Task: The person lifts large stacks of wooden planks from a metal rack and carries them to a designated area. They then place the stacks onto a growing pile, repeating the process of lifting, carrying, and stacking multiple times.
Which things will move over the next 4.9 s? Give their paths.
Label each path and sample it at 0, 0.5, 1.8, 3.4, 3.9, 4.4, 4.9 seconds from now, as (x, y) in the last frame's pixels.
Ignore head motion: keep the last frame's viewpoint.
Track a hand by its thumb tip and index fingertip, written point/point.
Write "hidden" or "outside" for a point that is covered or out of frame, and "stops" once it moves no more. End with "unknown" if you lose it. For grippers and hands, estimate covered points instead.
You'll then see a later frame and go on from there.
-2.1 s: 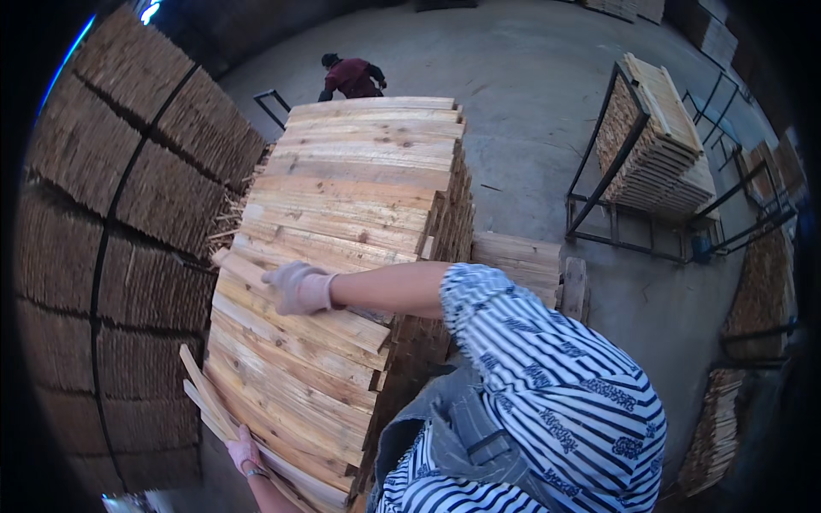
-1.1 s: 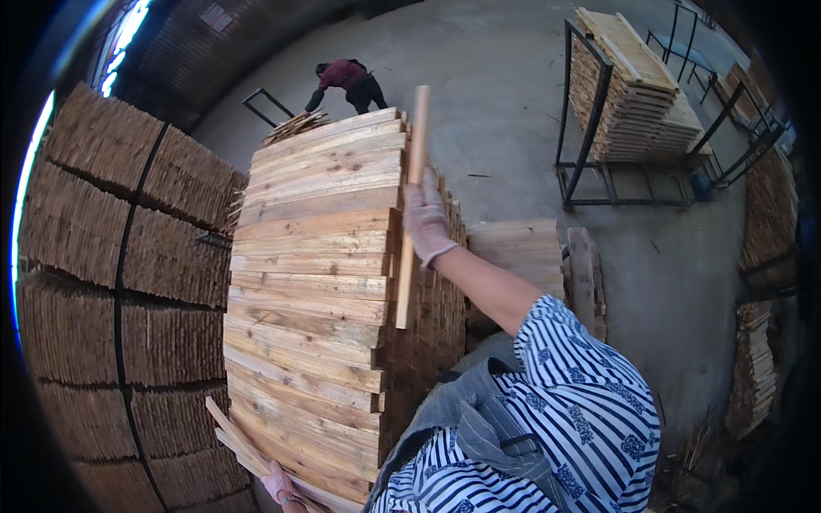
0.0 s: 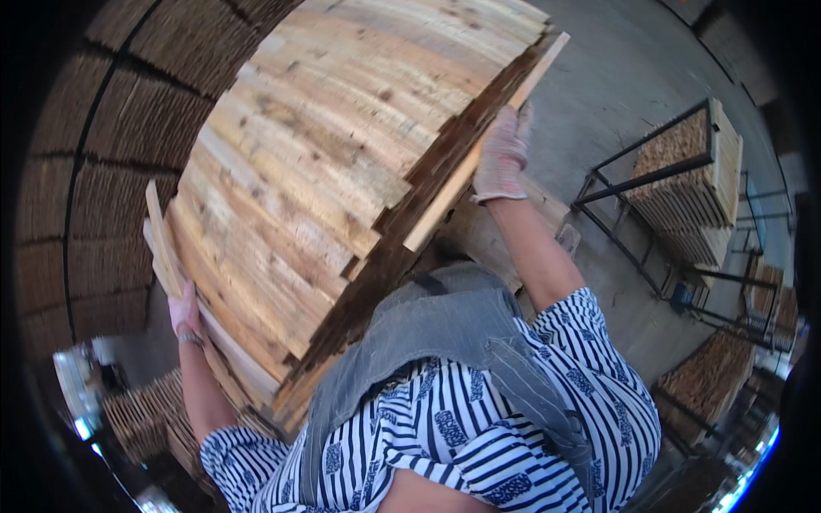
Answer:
short wooden plank: (488, 141) (453, 166) (386, 79) (218, 194) (248, 272) (268, 319) (341, 358)
pair of pale wooden planks: (189, 308) (171, 359) (326, 335) (343, 323) (340, 305) (336, 336) (337, 373)
left hand: (190, 280)/(184, 285) (145, 327)/(161, 327) (296, 345)/(308, 327) (338, 311)/(328, 302) (326, 305)/(344, 298) (342, 333)/(335, 303) (356, 387)/(350, 379)
right hand: (505, 104)/(516, 102) (471, 132)/(492, 124) (345, 19)/outside (263, 198)/(223, 176) (281, 272)/(249, 251) (315, 300)/(277, 291) (375, 359)/(338, 338)

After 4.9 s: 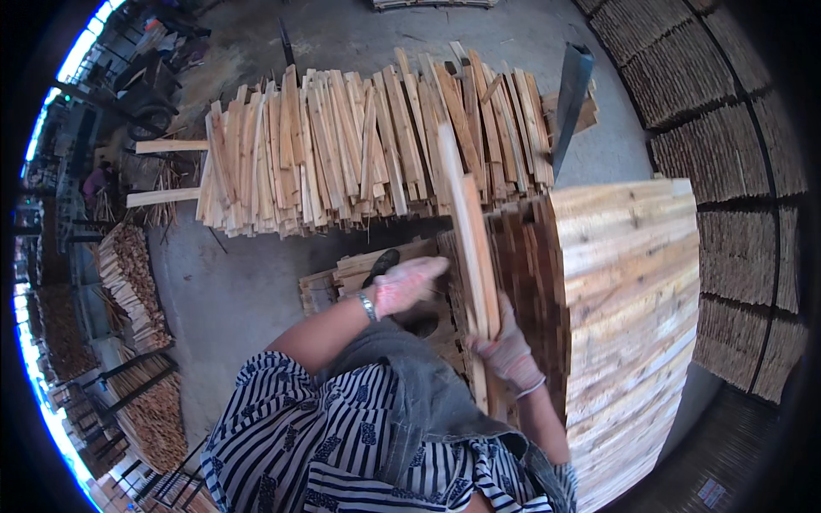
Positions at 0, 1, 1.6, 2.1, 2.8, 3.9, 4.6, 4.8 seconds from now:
short wooden plank: (482, 289) (444, 245) (598, 50) (766, 316) (742, 408) hidden hidden hidden
pair of pale wooden planks: (468, 263) (427, 224) outside (787, 281) (750, 388) (654, 394) (656, 406) (658, 411)
small bunch of brown wooden planks: hidden (357, 155) (500, 2) (796, 288) (779, 234) (692, 291) stops
left hand: (437, 269)/(440, 250) (363, 197)/(363, 190) (523, 25)/(530, 31) (770, 304)/(784, 254) (788, 243)/(793, 227) (681, 279)/(693, 277) (677, 272)/(691, 272) (679, 278)/(694, 278)
right hand: (466, 341)/(499, 298) (427, 296)/(464, 260) (532, 132)/(611, 114) (741, 308)/(760, 313) (704, 420)/(722, 417) (642, 431)/(649, 423) (645, 433)/(650, 427) (657, 429)/(661, 424)

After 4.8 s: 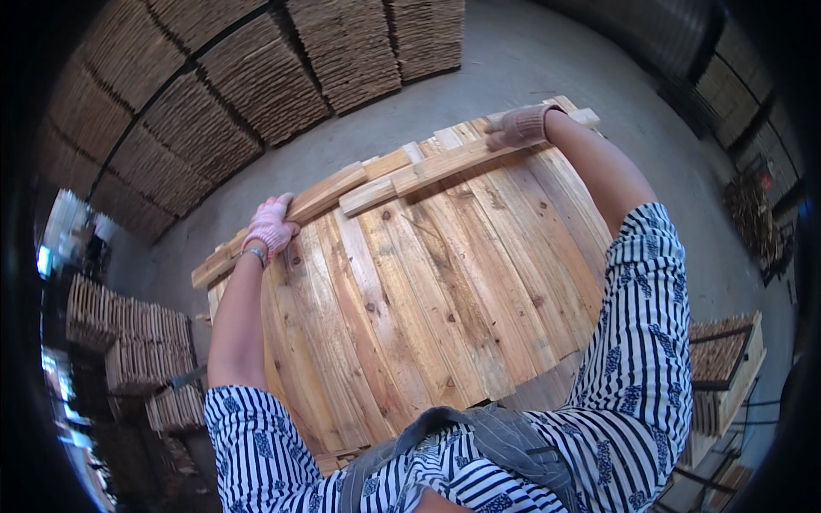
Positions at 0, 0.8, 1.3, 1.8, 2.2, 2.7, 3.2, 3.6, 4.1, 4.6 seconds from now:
pair of pale wooden planks: (468, 156) (480, 186) (467, 151) (497, 134) (454, 141) hidden hidden hidden hidden hidden
small bunch of brown wooden planks: (298, 212) (295, 213) (290, 213) (288, 216) (265, 222) stops
small bunch of tan wooden planks: hidden hidden hidden hidden hidden hidden (316, 490) (322, 504) (362, 476) (373, 460)
left hand: (294, 228)/(291, 197) (295, 230)/(291, 199) (289, 235)/(284, 201) (302, 224)/(297, 208) (357, 411)/(332, 378) (356, 496)/(376, 499) (349, 482)/(359, 501) (338, 501)/(353, 497) (388, 501)/(393, 493) (354, 481)/(358, 484)
right hand: (491, 148)/(489, 133) (535, 179)/(513, 163) (507, 145)/(490, 137) (524, 139)/(505, 120) (419, 203)/(388, 174) (370, 483)/(359, 473) (434, 458)/(436, 442) (348, 484)/(352, 468) (371, 482)/(369, 470) (389, 471)/(386, 454)

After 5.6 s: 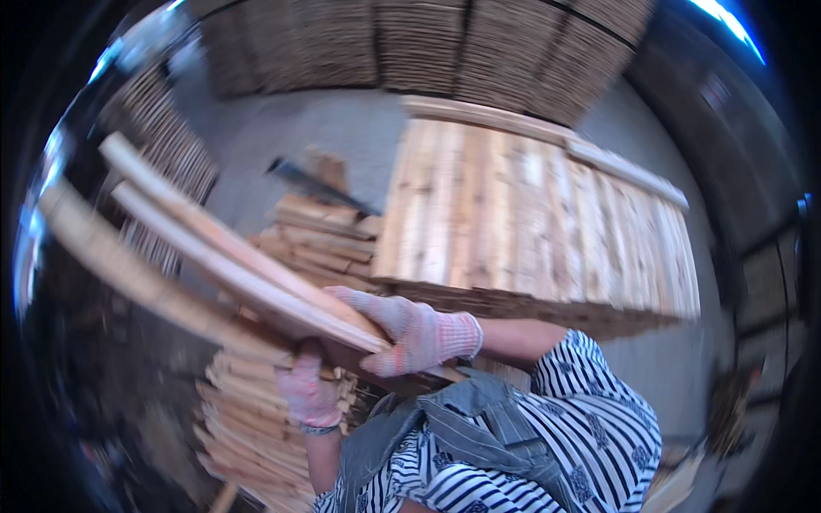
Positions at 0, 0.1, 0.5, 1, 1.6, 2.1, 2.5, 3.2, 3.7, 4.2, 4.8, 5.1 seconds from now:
small bunch of tan wooden planks: (282, 295) (306, 255) (461, 101) (541, 103) (624, 134) (611, 252) (616, 250) (611, 255) (652, 290) (624, 292) (570, 254) hidden
small bunch of long wooden planks: (192, 308) (183, 298) (429, 92) (513, 94) (522, 78) (495, 266) (493, 251) (483, 265) (489, 265) (484, 248) (465, 229) (465, 229)
left hand: (326, 352)/(308, 333) (334, 327)/(313, 297) (528, 166)/(493, 135) (595, 152)/(578, 108) (601, 126)/(597, 80) (517, 276)/(525, 248) (502, 264)/(508, 243) (488, 276)/(499, 244) (484, 278)/(502, 239) (531, 268)/(526, 239) (372, 431)/(374, 424) (367, 435)/(369, 425)
right hand: (378, 366)/(339, 286) (423, 343)/(388, 249) (560, 241)/(590, 152) (568, 182)/(582, 123) (637, 177)/(638, 141) (635, 278)/(631, 246) (634, 274)/(629, 246) (638, 268)/(633, 253) (674, 295)/(666, 278) (610, 323)/(591, 283) (430, 405)/(423, 382) (353, 387)/(360, 380)

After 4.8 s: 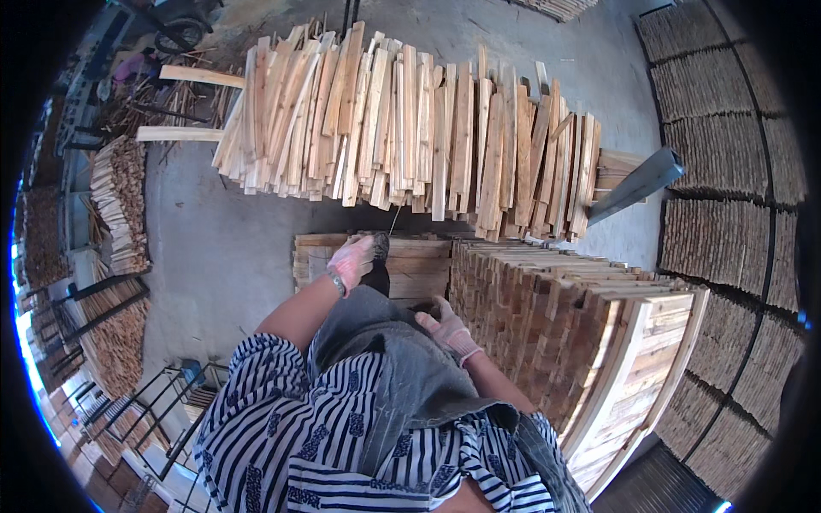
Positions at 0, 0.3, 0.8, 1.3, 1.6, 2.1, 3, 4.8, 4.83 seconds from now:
large bundle of wooden planks: (404, 122) (404, 122) (404, 122) (404, 122) (409, 121) (405, 174) (404, 163) (665, 241) (670, 264)
few wide yellowish planks: hidden hidden hidden hidden hidden hidden hidden (685, 231) (688, 254)
left hand: (369, 240)/(375, 241) (347, 223)/(358, 224) (378, 171)/(369, 176) (390, 171)/(382, 179) (406, 177)/(380, 179) (380, 242)/(379, 234) (372, 208)/(366, 202) (620, 250)/(621, 175) (637, 264)/(637, 201)
right hand: (420, 313)/(439, 296) (421, 213)/(423, 216) (424, 167)/(425, 191) (414, 170)/(413, 176) (419, 162)/(413, 183) (411, 244)/(400, 251) (403, 187)/(419, 187) (676, 379)/(692, 271) (678, 390)/(696, 296)

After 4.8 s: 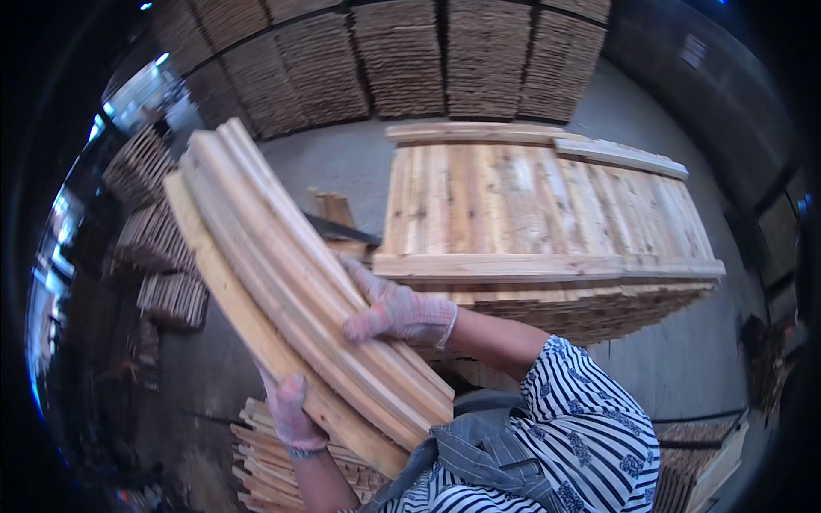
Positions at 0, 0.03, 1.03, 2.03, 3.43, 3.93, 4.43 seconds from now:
large bundle of wooden planks: (301, 301) (322, 286) (577, 194) (575, 198) (573, 203) (562, 202) (595, 193)
few wide yellowish planks: (263, 333) (280, 318) (508, 198) (440, 214) (445, 215) (438, 218) (456, 214)
single tan wooden plank: hidden hidden hidden (556, 199) (542, 203) (538, 198) (508, 214)
left hand: (293, 394)/(268, 352) (303, 369)/(284, 329) (511, 166)/(494, 174) (435, 186)/(423, 179) (442, 182)/(425, 174) stops
right hand: (348, 356)/(312, 268) (373, 328)/(338, 243) (602, 187)/(612, 163) (539, 180)/(543, 150) (552, 173)/(567, 150) (530, 186)/(541, 162) (488, 173)/(497, 175)

